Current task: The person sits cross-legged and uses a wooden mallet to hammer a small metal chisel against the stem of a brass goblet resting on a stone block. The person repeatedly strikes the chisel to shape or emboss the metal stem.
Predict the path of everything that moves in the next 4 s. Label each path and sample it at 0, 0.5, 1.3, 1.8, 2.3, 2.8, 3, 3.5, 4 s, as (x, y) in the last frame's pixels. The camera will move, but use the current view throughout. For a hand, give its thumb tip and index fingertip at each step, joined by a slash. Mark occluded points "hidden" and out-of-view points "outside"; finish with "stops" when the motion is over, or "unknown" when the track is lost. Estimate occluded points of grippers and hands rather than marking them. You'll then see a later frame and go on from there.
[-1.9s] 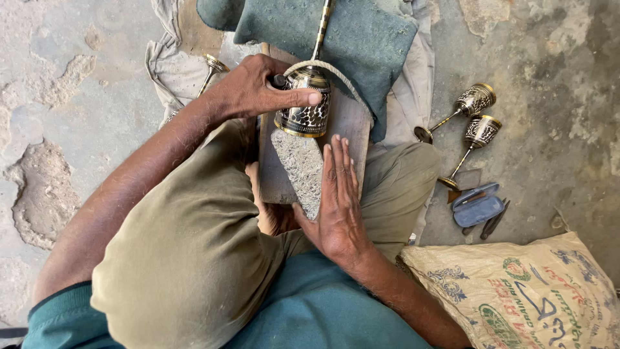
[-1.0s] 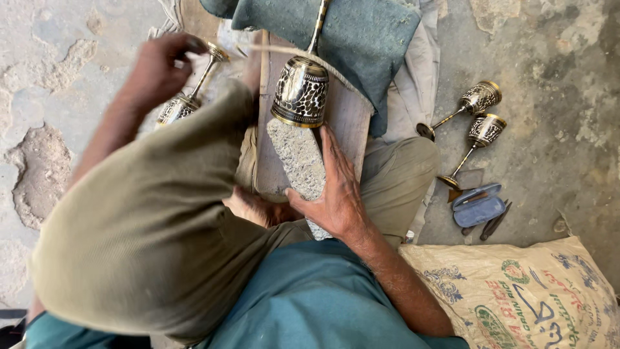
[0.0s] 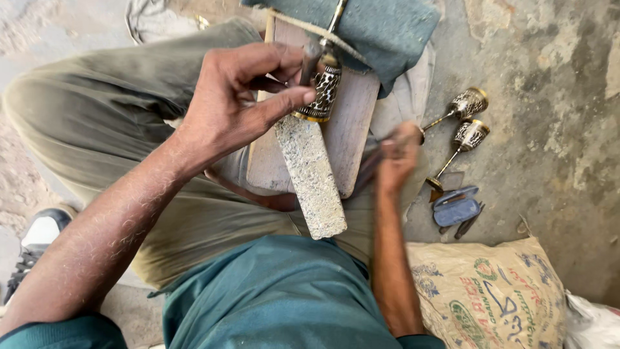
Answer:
small metal chisel: (309, 66) (311, 66) (316, 80) (311, 66) (312, 71) (314, 71) (315, 71) (317, 72) hidden
wooden mallet stick: (373, 167) (502, 144) (529, 63) (455, 27) (444, 30) (455, 67) (462, 75) (448, 31) (455, 83)
left hand: (308, 98)/(310, 67) (321, 93)/(312, 42) (316, 105)/(314, 65) (313, 95)/(310, 48) (312, 96)/(312, 49) (313, 99)/(314, 52) (314, 101)/(317, 56) (315, 104)/(322, 60) (314, 105)/(324, 67)
right hand: (387, 137)/(416, 125) (420, 175)/(451, 148) (447, 101)/(480, 72) (479, 67)/(488, 29) (479, 63)/(475, 31) (480, 86)/(472, 42) (479, 94)/(475, 42) (465, 113)/(472, 59) (471, 122)/(477, 74)

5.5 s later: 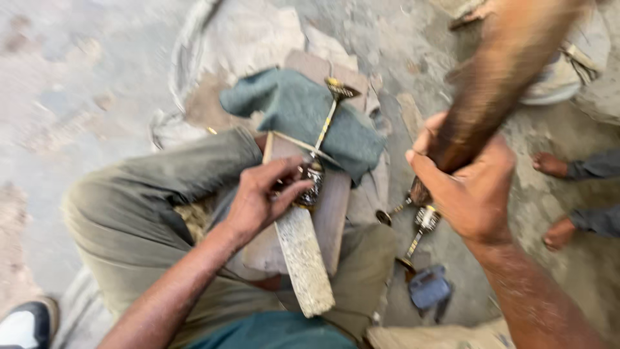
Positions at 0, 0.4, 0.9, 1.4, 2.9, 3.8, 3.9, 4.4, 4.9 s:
small metal chisel: (302, 170) (268, 155) (278, 142) (313, 134) (324, 157) (315, 169) (313, 168) (310, 177) (283, 174)
wooden mallet stick: (484, 102) (497, 171) (396, 234) (407, 230) (447, 214) (377, 276) (377, 276) (394, 268) (414, 219)
left hand: (309, 187)/(301, 162) (283, 169)/(273, 147) (288, 161)/(279, 139) (316, 154)/(318, 124) (328, 172)/(335, 147) (314, 183)/(319, 156) (313, 182)/(318, 156) (309, 194)/(310, 168) (298, 192)/(288, 167)
right hand: (410, 151)/(423, 127) (424, 184)/(440, 173) (374, 244)/(383, 236) (381, 247)/(390, 236) (411, 240)/(434, 222) (354, 275)/(359, 276) (356, 277)/(360, 277) (372, 276)/(379, 264) (416, 254)/(438, 209)

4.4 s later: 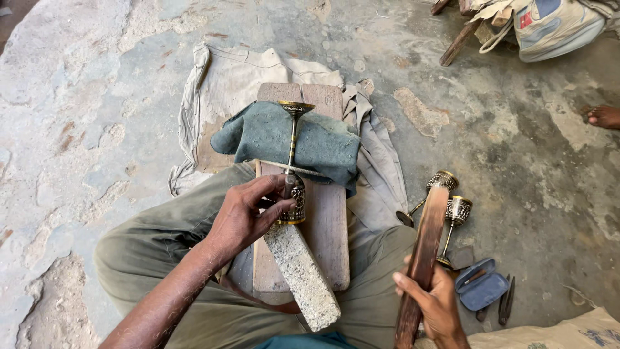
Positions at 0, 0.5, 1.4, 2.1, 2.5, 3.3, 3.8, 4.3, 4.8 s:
small metal chisel: (288, 188) (266, 191) (280, 192) (279, 190) (284, 192) (286, 190) (265, 187) (270, 195) (268, 196)
wooden mallet stick: (422, 264) (396, 207) (390, 196) (355, 184) (362, 187) (358, 183) (390, 164) (369, 178) (400, 90)
left hand: (290, 204)/(286, 180) (285, 204)/(270, 184) (290, 206)/(281, 180) (287, 204)/(280, 185) (289, 206)/(284, 186) (288, 209)/(288, 182) (279, 202)/(266, 189) (281, 201)/(268, 189) (284, 205)/(269, 194)
right hand: (398, 276)/(406, 261) (408, 243)/(416, 191) (407, 229)/(379, 162) (386, 216)/(367, 155) (390, 220)/(374, 160) (379, 218)/(373, 161) (391, 208)/(411, 152) (390, 201)/(360, 148) (346, 157)/(359, 130)

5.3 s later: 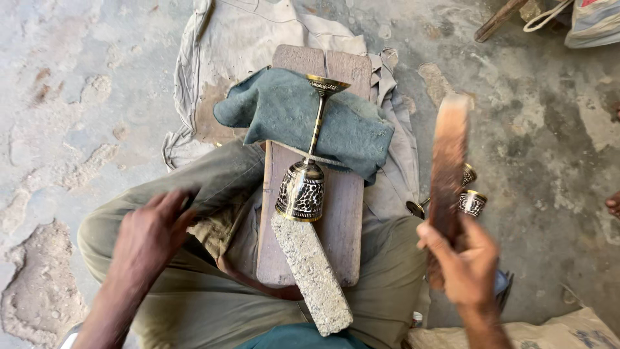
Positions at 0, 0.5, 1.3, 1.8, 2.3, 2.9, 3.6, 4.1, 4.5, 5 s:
small metal chisel: (189, 198) (300, 189) (315, 181) (314, 182) (316, 182) (318, 184) (314, 181) (320, 182) (329, 181) (327, 188)
wooden mallet stick: (446, 189) (451, 218) (396, 206) (388, 209) (385, 206) (386, 201) (475, 224) (400, 184) (398, 201) (404, 199)
left hand: (191, 214)/(189, 192) (305, 210)/(299, 192) (316, 201)/(317, 173) (312, 202)/(316, 174) (311, 203)/(318, 179) (310, 204)/(318, 179) (310, 204)/(317, 178) (312, 204)/(319, 182) (319, 204)/(329, 175) (317, 209)/(328, 178)
right hand: (425, 231)/(430, 220) (408, 264)/(420, 233) (410, 245)/(423, 209) (409, 251)/(424, 217) (404, 246)/(418, 217) (401, 243)/(414, 217) (389, 236)/(408, 224) (414, 215)/(423, 185) (421, 226)/(422, 196) (415, 232)/(426, 194)

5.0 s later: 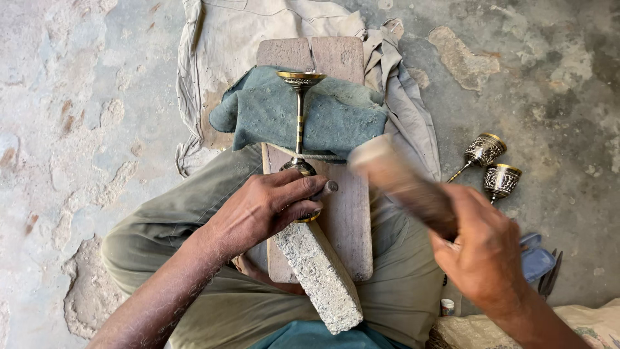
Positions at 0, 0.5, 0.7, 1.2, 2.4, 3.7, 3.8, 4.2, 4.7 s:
wooden mallet stick: (415, 192) (412, 195) (412, 191) (419, 207) (413, 192) (452, 194) (419, 202) (420, 204) (508, 232)
right hand: (431, 226)/(438, 184) (432, 222)/(436, 183) (430, 224)/(439, 180) (436, 232)/(433, 188) (451, 220)/(450, 183) (446, 230)/(462, 197) (451, 234)/(454, 201) (455, 235)/(456, 200) (429, 239)/(443, 221)

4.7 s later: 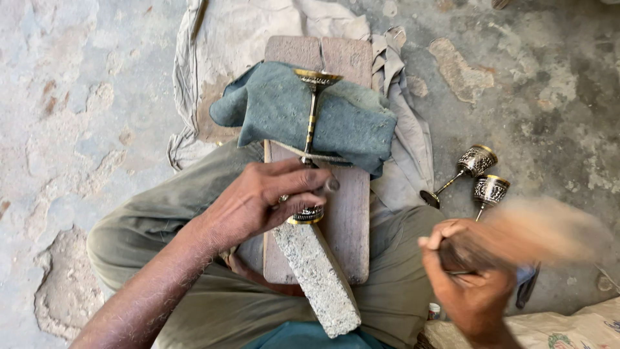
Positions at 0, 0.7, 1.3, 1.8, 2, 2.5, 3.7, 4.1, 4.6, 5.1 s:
wooden mallet stick: (504, 240) (446, 185) (448, 188) (421, 205) (422, 204) (447, 195) (434, 201) (457, 195) (428, 215) (478, 211)
left hand: (320, 209)/(330, 177) (321, 205)/(329, 174) (322, 207)/(334, 175) (322, 210)/(336, 178) (321, 211)/(338, 179) (324, 213)/(342, 184) (327, 204)/(339, 173) (326, 205)/(343, 172) (328, 206)/(350, 174) (328, 211)/(355, 180)
right hand: (427, 244)/(443, 228) (448, 228)/(458, 193) (444, 221)/(458, 196) (446, 229)/(461, 197) (449, 226)/(463, 197) (455, 224)/(466, 198) (427, 234)/(450, 216) (437, 238)/(456, 215) (432, 254)/(451, 235) (437, 242)/(453, 234)

